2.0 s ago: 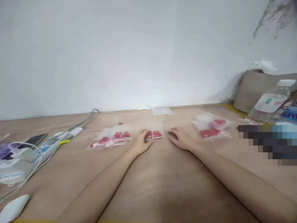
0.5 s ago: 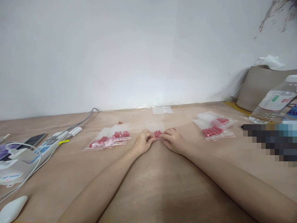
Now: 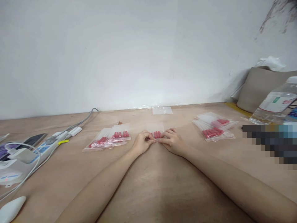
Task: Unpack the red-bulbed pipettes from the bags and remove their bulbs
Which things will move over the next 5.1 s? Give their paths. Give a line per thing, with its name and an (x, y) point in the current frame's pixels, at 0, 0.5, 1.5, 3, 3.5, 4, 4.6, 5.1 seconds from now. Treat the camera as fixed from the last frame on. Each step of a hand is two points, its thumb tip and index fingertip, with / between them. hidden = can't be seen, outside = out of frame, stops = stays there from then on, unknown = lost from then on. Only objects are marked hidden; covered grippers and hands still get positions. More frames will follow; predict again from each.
clear zip bag: (156, 131) (156, 130) (155, 140) (154, 137) stops
bunch of red-bulbed pipettes: hidden hidden hidden (160, 135) (182, 121) (184, 128) stops
left hand: (155, 140)/(153, 141) (154, 137)/(156, 137) (152, 135)/(156, 133) (154, 143)/(154, 134) (153, 140)/(152, 132) (152, 139)/(156, 134) (153, 138)/(157, 133) (155, 140)/(158, 133)
right hand: (161, 140)/(158, 143) (158, 137)/(156, 139) (165, 142)/(166, 145) (161, 133)/(162, 132) (188, 123)/(187, 119) (187, 137)/(181, 134) (164, 136)/(160, 135) (161, 140)/(160, 140)

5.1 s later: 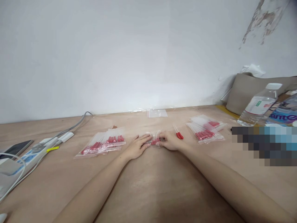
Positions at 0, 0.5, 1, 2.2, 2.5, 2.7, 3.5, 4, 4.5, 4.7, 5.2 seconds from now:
clear zip bag: (150, 139) (150, 139) (150, 138) (149, 138) (148, 136) (145, 135) (140, 141) (138, 137) (136, 132) (133, 133) (133, 135)
clear zip bag: (115, 136) (115, 136) (115, 136) (115, 136) (115, 136) (115, 136) (115, 136) (125, 126) (153, 142) stops
bunch of red-bulbed pipettes: (154, 140) (163, 135) (170, 130) (173, 133) stops
single red-bulbed pipette: hidden hidden (158, 141) (158, 140) (169, 130) (171, 132) (169, 134) stops
left hand: (150, 144)/(153, 137) (148, 145)/(151, 136) (148, 146)/(150, 138) (150, 147)/(152, 138) (148, 146)/(149, 137) (150, 144)/(148, 137) (121, 138)/(112, 130) (121, 128)/(120, 122) (151, 144)/(147, 136) (140, 140)/(137, 136) (162, 152)/(162, 151)
right hand: (157, 144)/(155, 143) (162, 137)/(162, 134) (172, 129)/(171, 125) (162, 142)/(161, 141) (174, 132)/(174, 131) (174, 135)/(174, 134) (145, 158)/(143, 143) (136, 147)/(136, 136) (165, 146)/(160, 149) (167, 145)/(162, 150) (166, 146)/(164, 148)

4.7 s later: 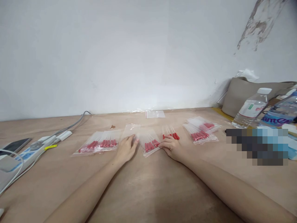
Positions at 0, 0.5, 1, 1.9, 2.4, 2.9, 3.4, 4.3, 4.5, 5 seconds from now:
clear zip bag: (150, 142) (150, 140) (150, 139) (147, 137) (154, 155) (153, 155) (152, 154) stops
bunch of red-bulbed pipettes: hidden hidden hidden hidden hidden hidden hidden (153, 152) (161, 145) (183, 125)
left hand: (138, 139)/(135, 135) (158, 151)/(158, 150) (155, 150)/(155, 150) (152, 146)/(154, 149) (150, 148)/(154, 144) (150, 159)/(154, 151) (149, 155)/(150, 148) stops
right hand: (163, 145)/(158, 149) (162, 146)/(161, 147) (161, 145)/(159, 148) (156, 147)/(155, 148) (168, 159)/(168, 160) (164, 152)/(159, 153) (159, 157)/(158, 150) (158, 153)/(154, 152) (168, 146)/(164, 144) (186, 127)/(184, 124)

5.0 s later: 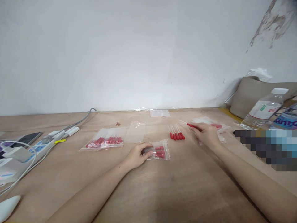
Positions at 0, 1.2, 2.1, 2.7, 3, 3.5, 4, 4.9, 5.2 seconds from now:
bunch of red-bulbed pipettes: (189, 125) (184, 132) stops
bunch of red-bulbed pipettes: (155, 152) (157, 153) (160, 153) (162, 152) (165, 153) (171, 150) (178, 141) (185, 132) (186, 132)
left hand: (153, 152)/(154, 147) (154, 155)/(157, 146) (156, 159)/(158, 146) (155, 159)/(158, 145) (155, 159)/(157, 145) (155, 159)/(157, 146) (154, 159)/(154, 146) (145, 148)/(142, 148) (145, 148)/(142, 148)
right hand: (192, 127)/(190, 123) (165, 164)/(161, 154) (165, 161)/(164, 156) (168, 155)/(163, 155) (173, 156)/(170, 155) (177, 153)/(172, 151) (182, 142)/(180, 140) (184, 138)/(181, 133) (183, 138)/(182, 132)

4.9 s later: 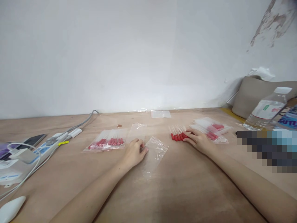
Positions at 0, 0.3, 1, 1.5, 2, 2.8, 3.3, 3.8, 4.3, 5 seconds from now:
clear zip bag: (153, 155) (153, 154) (150, 152) (135, 136) (134, 130) (130, 134) (130, 134) (129, 131) (122, 134) (122, 134)
clear zip bag: (117, 138) (117, 138) (117, 138) (117, 138) (117, 138) (111, 140) (161, 145) (163, 151) (159, 156) (159, 154)
left hand: (146, 149)/(144, 150) (146, 149)/(143, 149) (141, 146)/(145, 146) (131, 133)/(133, 129) (146, 132)/(144, 127) (109, 135)/(104, 129) (153, 139)/(151, 139) (146, 134)/(147, 131) (154, 158)/(159, 145) (161, 161)/(162, 147)
right hand: (186, 139)/(182, 134) (184, 138)/(183, 133) (190, 134)/(185, 131) (185, 138)/(182, 137) (182, 143)/(178, 142) (181, 144)/(178, 143) (167, 150)/(166, 146) (170, 154)/(167, 150) (166, 142)/(163, 141) (166, 156)/(170, 160)

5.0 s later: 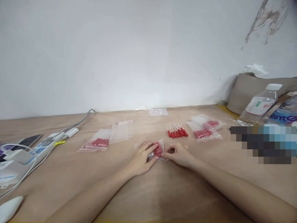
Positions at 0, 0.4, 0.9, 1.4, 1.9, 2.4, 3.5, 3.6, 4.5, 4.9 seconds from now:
clear zip bag: (154, 151) (154, 155) (153, 154) (153, 154) (153, 156) (156, 154) (155, 155) (154, 155) (148, 149) (148, 150)
bunch of red-bulbed pipettes: hidden hidden hidden hidden hidden (157, 149) (164, 147) (165, 145) (173, 132) (174, 131)
left hand: (158, 158)/(159, 145) (163, 151)/(169, 150) (161, 148)/(164, 151) (162, 151)/(160, 153) (156, 144)/(162, 147) (157, 162)/(156, 145) (155, 161)/(156, 148) (155, 160)/(156, 148) (148, 155)/(148, 145) (148, 156)/(148, 145)
right hand: (162, 153)/(166, 157) (165, 152)/(167, 156) (168, 152)/(164, 153) (166, 150)/(166, 154) (171, 155)/(168, 157) (162, 149)/(159, 151) (167, 147)/(166, 147) (169, 144)/(167, 142) (176, 134)/(173, 134) (168, 144)/(167, 144)

